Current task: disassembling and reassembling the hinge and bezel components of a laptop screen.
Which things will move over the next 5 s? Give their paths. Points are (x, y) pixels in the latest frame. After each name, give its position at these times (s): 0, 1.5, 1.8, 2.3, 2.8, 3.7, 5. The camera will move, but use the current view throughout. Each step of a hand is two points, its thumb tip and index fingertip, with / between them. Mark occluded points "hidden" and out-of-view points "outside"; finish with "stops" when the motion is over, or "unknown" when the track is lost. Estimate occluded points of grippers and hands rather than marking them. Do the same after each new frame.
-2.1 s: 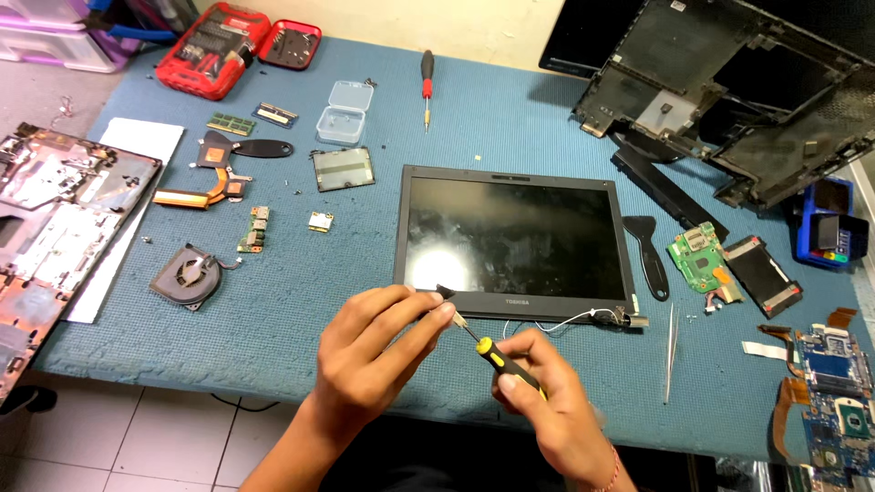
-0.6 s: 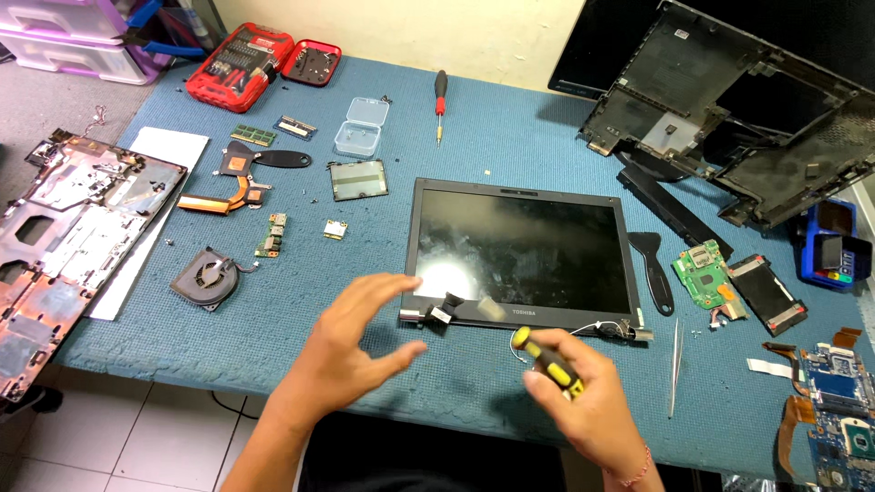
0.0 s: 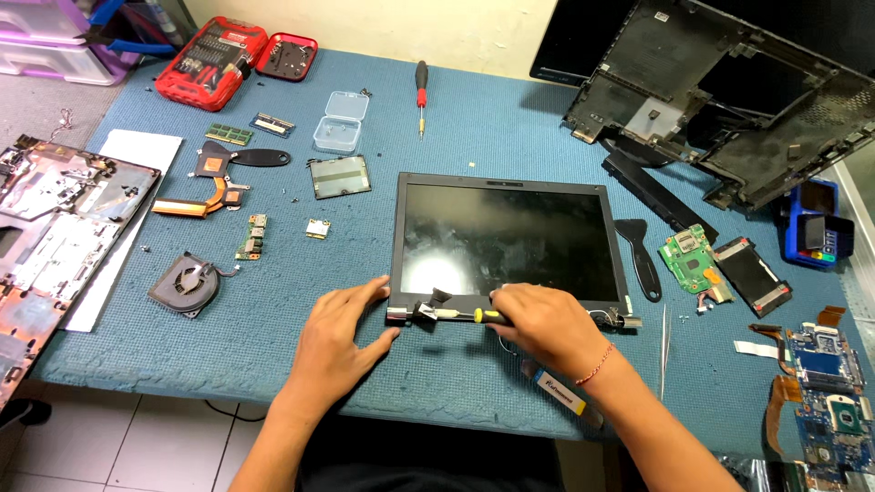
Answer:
Toshiba laptop screen assembly with hinges and cables: (509, 249) (549, 183) stops
yellow and black screwdriver: (489, 316) (490, 156) (475, 165) (431, 175) (442, 178) (410, 178) (421, 160)
left hand: (393, 330)/(386, 278) (415, 206)/(419, 186) (412, 203)/(421, 185) (397, 209)/(413, 187) (407, 207)/(417, 182) (408, 206)/(416, 193) (403, 211)/(412, 189)
right hand: (496, 326)/(500, 308) (484, 170)/(496, 135) (462, 177)/(477, 148) (390, 205)/(382, 173) (394, 179)/(421, 141) (425, 174)/(338, 159) (410, 169)/(362, 105)

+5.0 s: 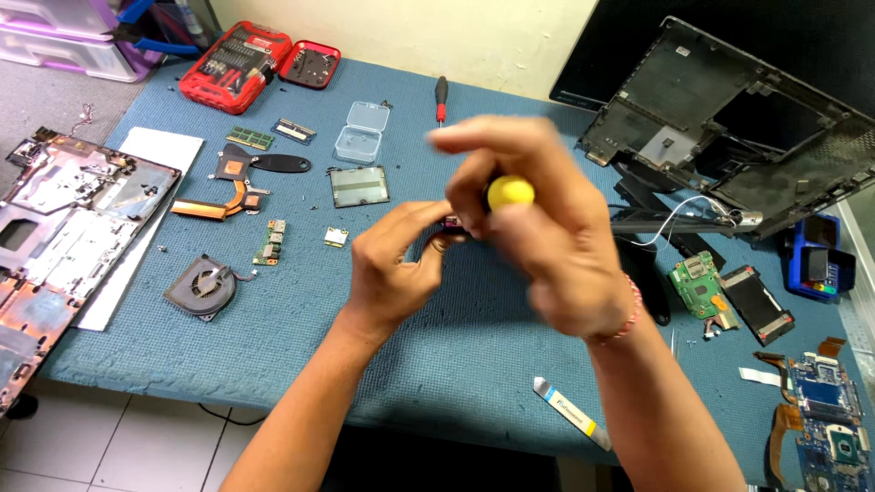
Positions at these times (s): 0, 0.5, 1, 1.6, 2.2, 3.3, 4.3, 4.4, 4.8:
Toshiba laptop screen assembly with hinges and cables: (596, 219) (596, 219) (593, 218) (595, 219) (581, 227) (508, 251) (512, 245) (514, 245) (519, 254)
yellow and black screwdriver: (505, 197) (506, 227) (494, 231) (491, 250) (808, 283) (635, 328) (583, 375) (610, 384) (737, 350)
left hand: (439, 230)/(452, 210) (446, 225)/(454, 209) (437, 229)/(450, 217) (446, 224)/(452, 209) (446, 239)/(459, 217) (397, 297)/(387, 246) (485, 302)/(487, 310) (485, 302)/(484, 312) (528, 353)/(564, 343)
right hand: (502, 207)/(445, 139) (531, 232)/(425, 194) (536, 235)/(436, 235) (500, 292)/(513, 232) (781, 247)/(769, 255) (614, 323)/(618, 300) (572, 369)/(564, 369) (586, 369)/(577, 370) (725, 368)/(708, 330)

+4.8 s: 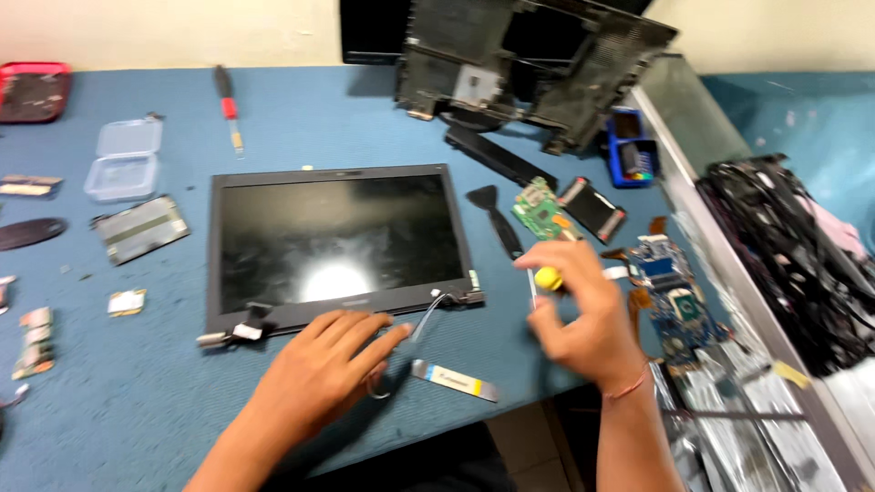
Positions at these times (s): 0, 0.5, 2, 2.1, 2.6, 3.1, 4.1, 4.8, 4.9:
yellow and black screwdriver: (548, 279) (543, 333) hidden hidden hidden hidden hidden (504, 314) (504, 314)
left hand: (374, 354)/(403, 330) (285, 410)/(288, 387) (224, 372)/(177, 335) (233, 372)/(213, 339) (231, 357)/(224, 347) (222, 362)/(222, 348) (233, 362)/(236, 332) (236, 362)/(234, 350) (245, 358)/(236, 357)
right hand: (545, 299)/(520, 269) (531, 340)/(561, 350) (483, 309)/(481, 278) (498, 303)/(488, 284) (493, 301)/(484, 286) (488, 302)/(485, 283) (480, 305)/(475, 293) (505, 284)/(499, 275) (508, 285)/(504, 278)

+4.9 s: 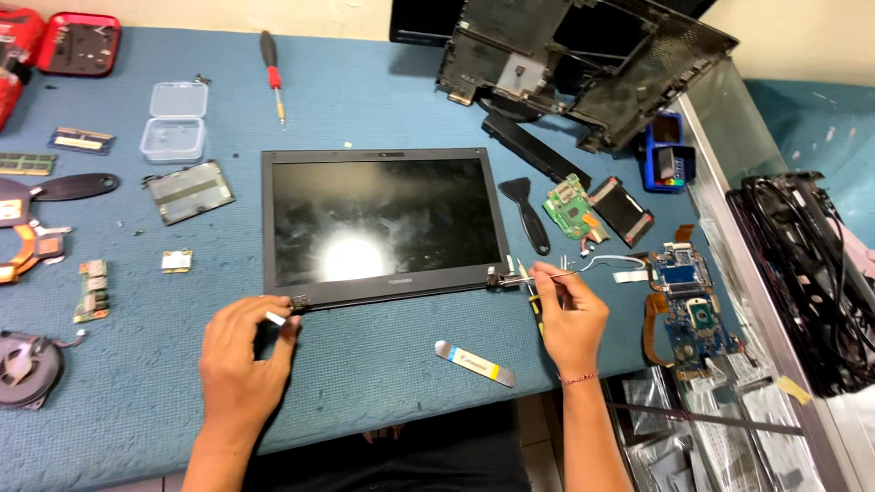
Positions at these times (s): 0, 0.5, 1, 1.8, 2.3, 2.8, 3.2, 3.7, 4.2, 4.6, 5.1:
left hand: (293, 318)/(285, 316) (289, 332)/(284, 325) (302, 328)/(309, 321) (278, 321)/(289, 316) (281, 313)/(279, 311) (278, 305)/(264, 302) (267, 331)/(298, 332) (263, 318)/(285, 305) (279, 313)/(279, 292) (278, 302)/(253, 280) (240, 283)/(247, 262)
right hand: (540, 274)/(536, 267) (491, 292)/(483, 284) (486, 283)/(479, 270) (515, 300)/(515, 290) (522, 287)/(520, 280) (511, 269)/(510, 258) (514, 309)/(507, 305) (526, 292)/(513, 286) (505, 282)/(508, 279) (509, 276)/(518, 248) (501, 281)/(492, 262)

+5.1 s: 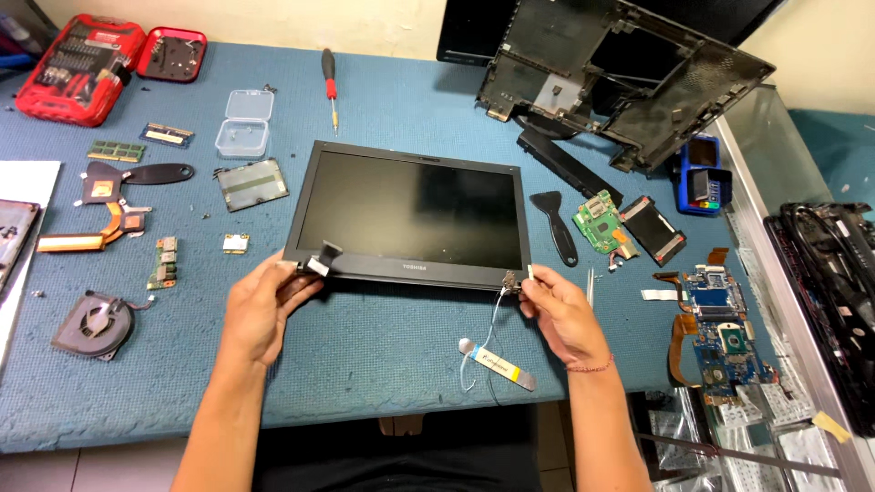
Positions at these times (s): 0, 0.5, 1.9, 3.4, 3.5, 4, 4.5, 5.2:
Toshiba laptop screen assembly with hinges and cables: (412, 213) (415, 147) (429, 158) (404, 194) stops
left hand: (289, 266)/(296, 249) (301, 234)/(290, 191) (306, 251)/(287, 218) (298, 260)/(292, 234) (303, 266)/(297, 237) (298, 255)/(284, 242) (301, 265)/(286, 249) (294, 269)/(290, 250)
right hand: (527, 286)/(519, 268) (515, 240)/(532, 213) (526, 227)/(529, 214) (520, 223)/(528, 247) (523, 223)/(522, 238) (560, 213)/(554, 228) (564, 252)/(559, 244) (534, 285)/(533, 284)

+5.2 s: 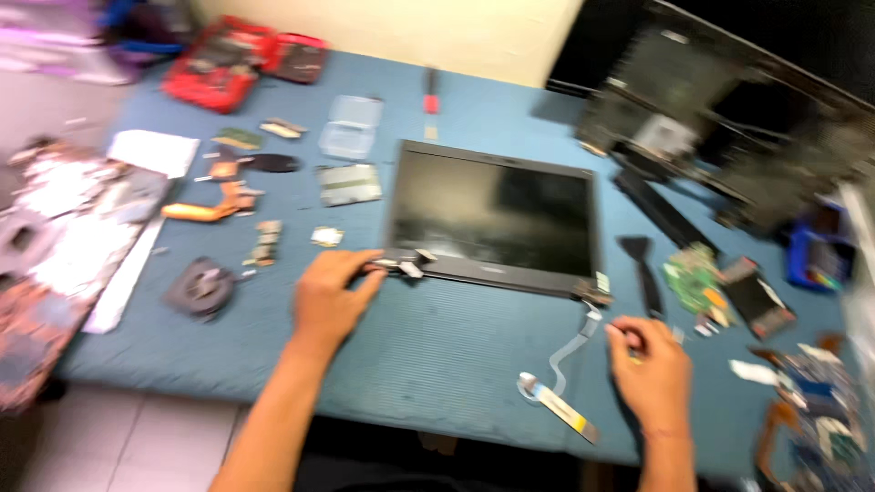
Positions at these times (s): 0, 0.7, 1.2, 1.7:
left hand: (380, 271)/(380, 253) (322, 254)/(315, 225) (76, 191)/(41, 172) (84, 182)/(52, 160)

